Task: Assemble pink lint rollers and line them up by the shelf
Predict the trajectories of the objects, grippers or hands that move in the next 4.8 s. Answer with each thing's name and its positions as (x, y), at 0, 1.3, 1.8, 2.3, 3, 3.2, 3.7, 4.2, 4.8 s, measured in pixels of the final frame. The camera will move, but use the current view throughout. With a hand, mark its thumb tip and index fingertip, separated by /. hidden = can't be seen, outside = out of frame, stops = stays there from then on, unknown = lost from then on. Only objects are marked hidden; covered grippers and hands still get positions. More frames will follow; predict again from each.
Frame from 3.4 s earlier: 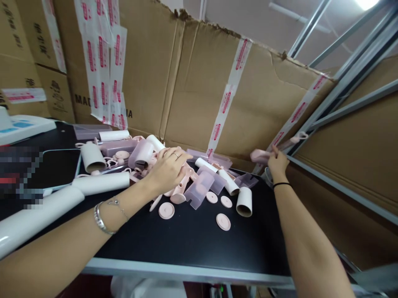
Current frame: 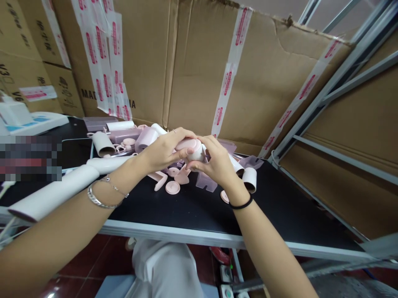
pink lint roller frame with handle: (187, 146) (187, 148) (187, 152) (191, 153) (189, 164) stops
white adhesive roll: (196, 152) (195, 153) (196, 154) (207, 142) (181, 143) (181, 143) (183, 148) (165, 138) (153, 131)
left hand: (195, 150)/(195, 140) (184, 149)/(191, 144) (185, 152)/(191, 148) (194, 160)/(197, 149) (187, 147)/(188, 127) (187, 149)/(189, 129) (190, 149)/(186, 129) (171, 129)/(165, 127) (158, 118)/(151, 120)
right hand: (185, 164)/(192, 140) (193, 164)/(191, 143) (197, 165)/(196, 148) (204, 150)/(207, 135) (194, 150)/(192, 153) (195, 151)/(189, 151) (206, 145)/(203, 144) (190, 158)/(180, 152) (193, 157)/(186, 153)

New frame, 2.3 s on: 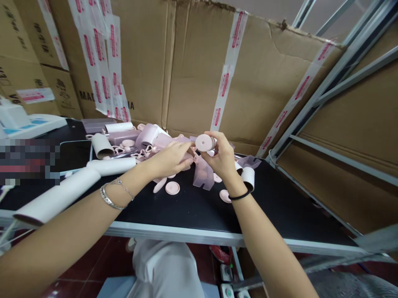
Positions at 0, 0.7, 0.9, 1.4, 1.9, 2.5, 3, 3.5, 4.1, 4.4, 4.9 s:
pink lint roller frame with handle: (190, 154) (188, 165) (188, 165) (188, 165) (188, 165) (188, 165) (189, 164) (186, 142) (190, 151) (191, 152) (189, 155)
white adhesive roll: (206, 143) (180, 144) (180, 144) (182, 149) (165, 140) (153, 133) (148, 147) stops
thin metal tool: hidden hidden hidden (201, 141) hidden hidden (204, 143) (193, 148) (191, 151) (192, 153) (188, 153)
left hand: (193, 160)/(196, 149) (186, 148)/(187, 129) (186, 150)/(188, 130) (189, 150)/(185, 130) (170, 131)/(164, 129) (157, 120)/(150, 122) (181, 160)/(185, 155) (183, 151)/(183, 144) (188, 158)/(188, 148) (184, 158)/(188, 152) (185, 160)/(189, 153)
right hand: (203, 150)/(205, 136) (193, 151)/(191, 153) (193, 152)/(188, 152) (204, 146)/(202, 145) (189, 159)/(179, 153) (192, 157)/(185, 154) (205, 149)/(201, 150) (195, 150)/(192, 156) (194, 154)/(191, 157) (197, 157)/(195, 160) (195, 158)/(189, 157)

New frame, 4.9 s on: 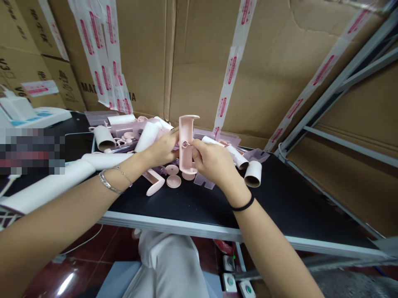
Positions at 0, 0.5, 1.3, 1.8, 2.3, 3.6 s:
pink lint roller frame with handle: (187, 144) (182, 146) (178, 146) (181, 147) (183, 147) (185, 151)
left hand: (186, 152)/(190, 145) (188, 143)/(183, 142) (186, 144)/(187, 138) (184, 145)/(179, 143) (182, 143)/(179, 143) (182, 138)/(186, 125)
right hand: (196, 149)/(191, 149) (193, 153)/(189, 148) (192, 156)/(189, 151) (191, 157)/(188, 153) (191, 156)/(188, 153) (187, 158)/(187, 159)

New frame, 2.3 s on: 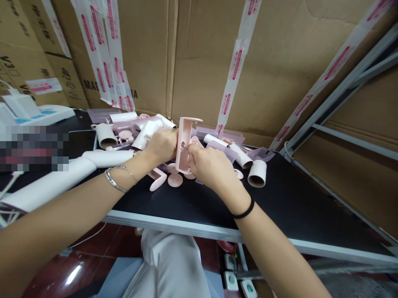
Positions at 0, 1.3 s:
left hand: (185, 141)/(181, 141) (184, 135)/(188, 122)

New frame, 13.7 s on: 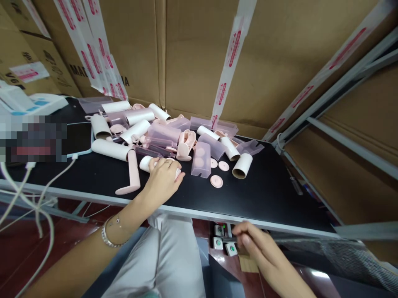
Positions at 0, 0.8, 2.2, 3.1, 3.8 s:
white adhesive roll: (157, 166) (168, 170) (185, 139) (198, 134) (192, 137)
left hand: (181, 172)/(180, 170) (172, 151)/(175, 150) (161, 105)/(172, 108) (177, 126)/(185, 127) (163, 123)/(181, 120)
right hand: (240, 238)/(233, 239) (179, 161)/(167, 140) (178, 148)/(183, 123) (202, 129)/(217, 131) (198, 132)/(208, 131)

